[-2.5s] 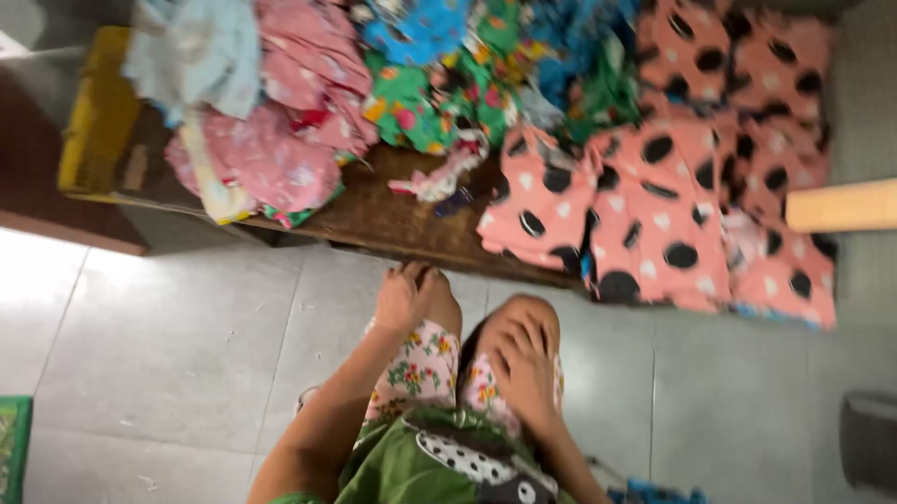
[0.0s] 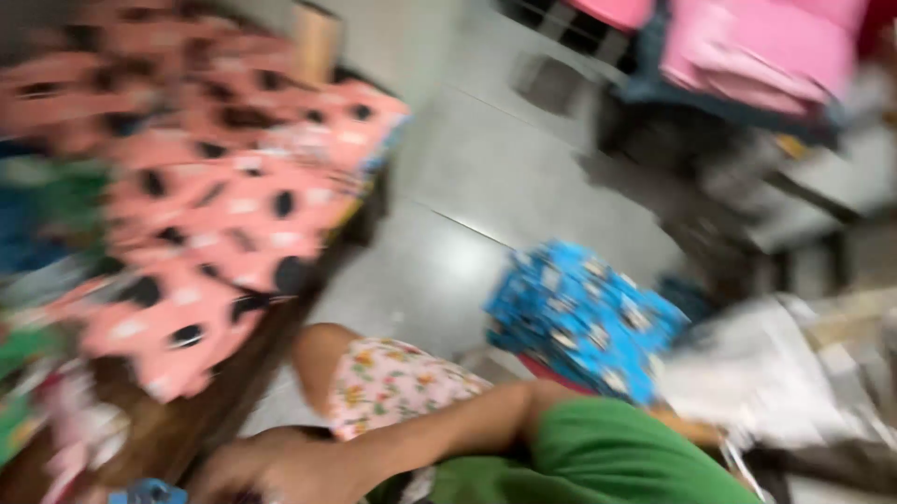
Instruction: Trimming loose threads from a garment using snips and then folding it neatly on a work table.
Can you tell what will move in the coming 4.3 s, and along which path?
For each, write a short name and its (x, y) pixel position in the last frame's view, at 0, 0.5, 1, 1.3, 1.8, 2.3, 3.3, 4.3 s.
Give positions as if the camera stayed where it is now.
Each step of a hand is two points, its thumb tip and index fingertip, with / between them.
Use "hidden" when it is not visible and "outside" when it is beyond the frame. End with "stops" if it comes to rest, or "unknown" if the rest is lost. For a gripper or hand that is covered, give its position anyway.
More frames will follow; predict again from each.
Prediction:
dark thread snips: hidden (286, 485) (295, 432) (299, 455) outside outside outside outside
right hand: (241, 486)/(251, 453) outside outside outside outside outside outside outside

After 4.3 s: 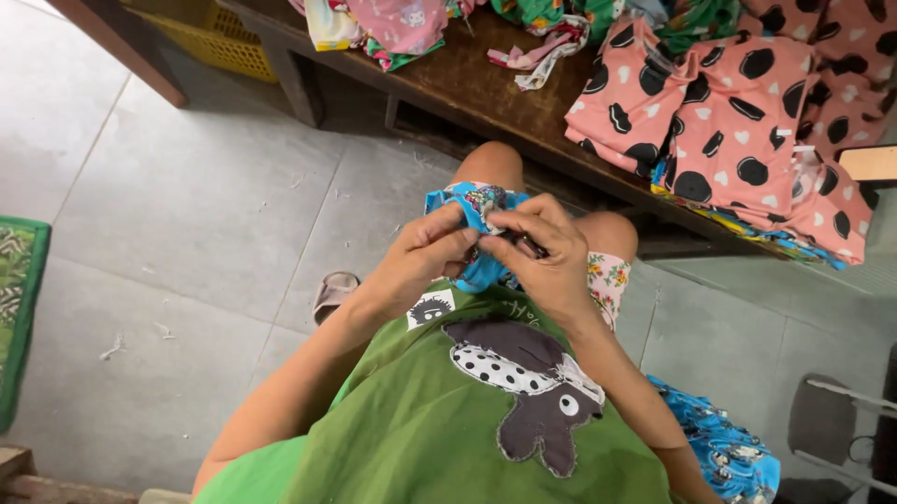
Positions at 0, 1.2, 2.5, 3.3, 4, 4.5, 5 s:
blue cartoon-print garment: (479, 231) (416, 222) (455, 229) (458, 232) (455, 232) (451, 237) (458, 233)
dark thread snips: (527, 245) (448, 252) (499, 241) (520, 238) (493, 257) (495, 219) (471, 254)
left hand: (478, 232)/(459, 241) (384, 270)/(398, 222) (437, 247)/(454, 213) (431, 212)/(437, 224) (443, 224)/(440, 247) (432, 222)/(428, 246) (437, 222)/(430, 250)
right hand: (480, 241)/(491, 214) (405, 259)/(412, 228) (472, 261)/(468, 252) (473, 249)/(485, 239) (444, 261)/(451, 234) (494, 214)/(480, 219) (465, 263)/(470, 272)

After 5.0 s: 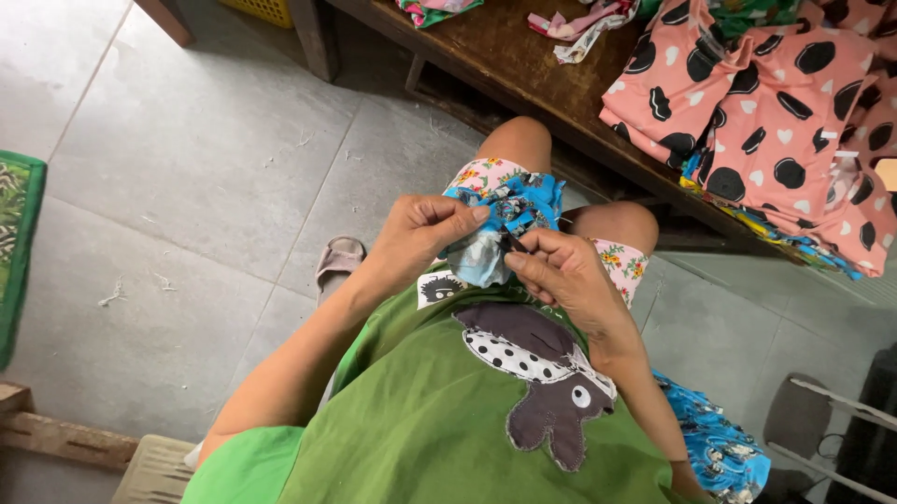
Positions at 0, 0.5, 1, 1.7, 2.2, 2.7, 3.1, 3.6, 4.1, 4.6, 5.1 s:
blue cartoon-print garment: (505, 224) (505, 220) (496, 224) (535, 200) (580, 198) (618, 207) (603, 178) (580, 191) (553, 220) (555, 211) (544, 247)
dark thread snips: (516, 246) (510, 250) (547, 210) (762, 185) (796, 174) (795, 173) (658, 245) (639, 239) (655, 223) (628, 263) (675, 261)
left hand: (484, 209)/(473, 238) (489, 222)/(475, 251) (487, 215)/(479, 240) (449, 178)/(469, 167) (481, 190)/(519, 185) (562, 253)/(575, 258) (632, 212)/(665, 102) (592, 265)/(614, 105) (544, 155)/(537, 176) (563, 173)/(582, 172) (540, 178)/(495, 217)
right hand: (509, 256)/(512, 265) (505, 256)/(510, 270) (518, 228)/(523, 211) (700, 162)/(712, 191) (725, 163)/(742, 187) (756, 140)/(778, 145) (589, 248)/(624, 248) (585, 240)/(608, 224) (613, 228)/(616, 221) (569, 280)/(587, 240) (633, 270)/(628, 256)

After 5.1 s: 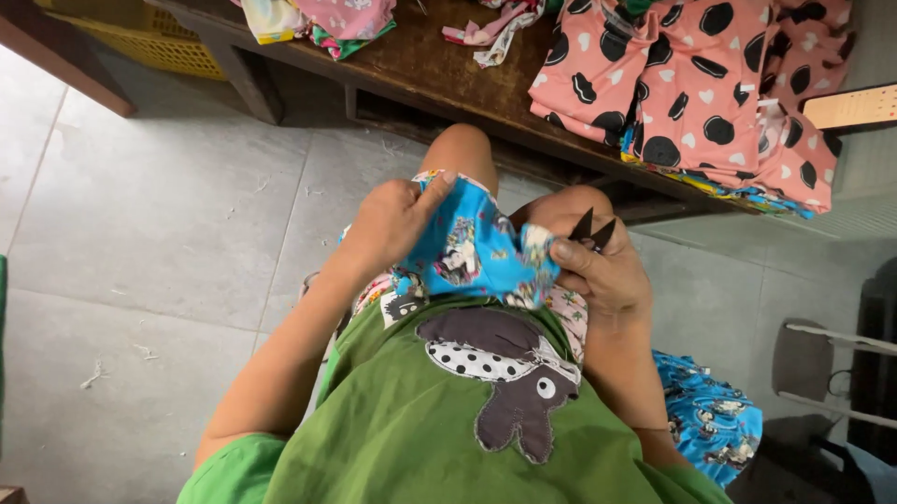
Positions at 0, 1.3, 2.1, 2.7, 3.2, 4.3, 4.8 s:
blue cartoon-print garment: (469, 245) (407, 236) (407, 226) (418, 219) (416, 218) (428, 237) (444, 241)
dark thread snips: (590, 235) (524, 231) (501, 230) (494, 239) (494, 236) (531, 221) (534, 220)
left hand: (451, 181)/(420, 225) (471, 237)/(477, 231) (459, 229)/(462, 219) (471, 242)/(474, 227) (471, 241)/(475, 227) (478, 229)/(492, 204) (462, 214)/(470, 207)
right hand: (555, 251)/(547, 238) (469, 244)/(476, 221) (493, 234)/(490, 241) (492, 249)/(490, 265) (496, 243)/(486, 264) (503, 246)/(506, 233) (506, 244)/(508, 235)

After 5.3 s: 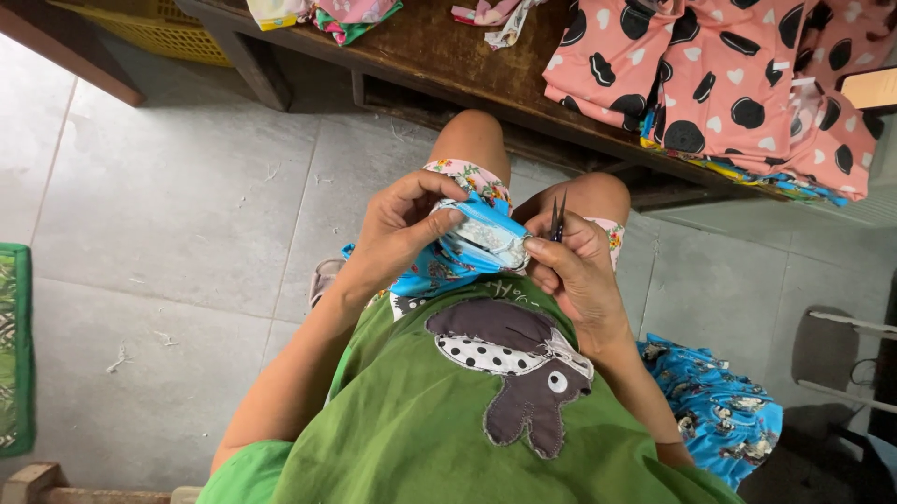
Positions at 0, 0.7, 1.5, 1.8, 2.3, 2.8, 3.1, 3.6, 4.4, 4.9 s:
blue cartoon-print garment: (460, 245) (471, 218) (462, 252) (523, 211) (483, 215) (473, 214) (476, 229) (463, 216) (478, 231) (473, 239)
dark thread snips: (556, 221) (621, 204) (576, 229) (693, 169) (548, 207) (561, 202) (576, 181) (544, 236) (590, 226) (566, 216)
left hand: (463, 215)/(462, 196) (396, 186)/(400, 176) (487, 265)/(494, 244) (508, 270)/(496, 288) (499, 265)/(507, 214) (449, 183)/(453, 189) (482, 252)/(496, 231) (466, 207)/(501, 198) (460, 237)/(438, 222) (504, 264)/(510, 252)
right hand: (526, 242)/(527, 233) (596, 208)/(601, 200) (526, 234)/(545, 206) (620, 171)/(645, 140) (509, 230)/(524, 213) (530, 221)/(538, 200) (543, 204)/(544, 189) (503, 262)/(508, 234) (551, 251)/(556, 238) (530, 242)/(526, 225)

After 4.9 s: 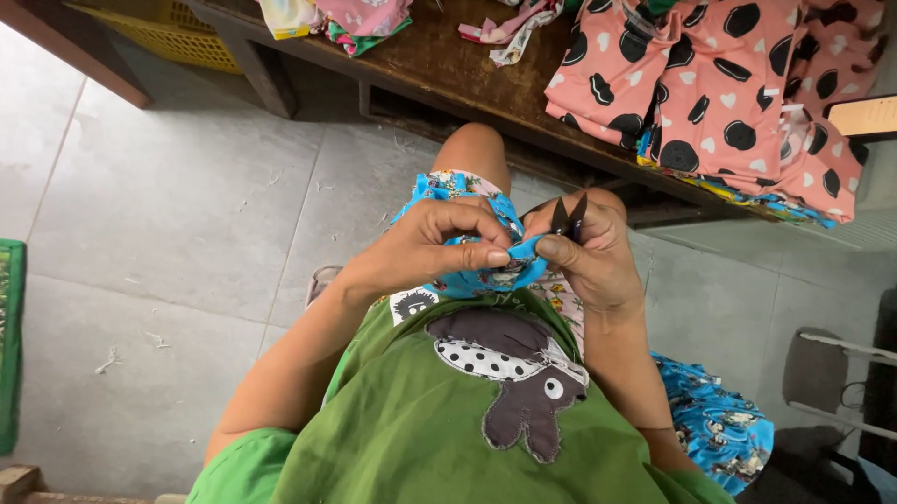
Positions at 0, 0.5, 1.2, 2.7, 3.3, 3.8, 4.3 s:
blue cartoon-print garment: (476, 241) (466, 235) (449, 237) (458, 231) stops
dark thread snips: (566, 221) (562, 231) (526, 215) (506, 233) (544, 232) (523, 256) (490, 273)
left hand: (507, 264)/(512, 253) (483, 239)/(492, 237) (442, 238)/(450, 227) (458, 248)/(466, 232) (457, 250)/(468, 239) (458, 258)/(468, 244) (444, 238)/(436, 223)
right hand: (532, 246)/(528, 229) (502, 240)/(514, 208) (525, 199)/(499, 216) (501, 240)/(499, 242) (502, 233)/(507, 231) (475, 263)/(481, 245) (464, 245)/(466, 238)

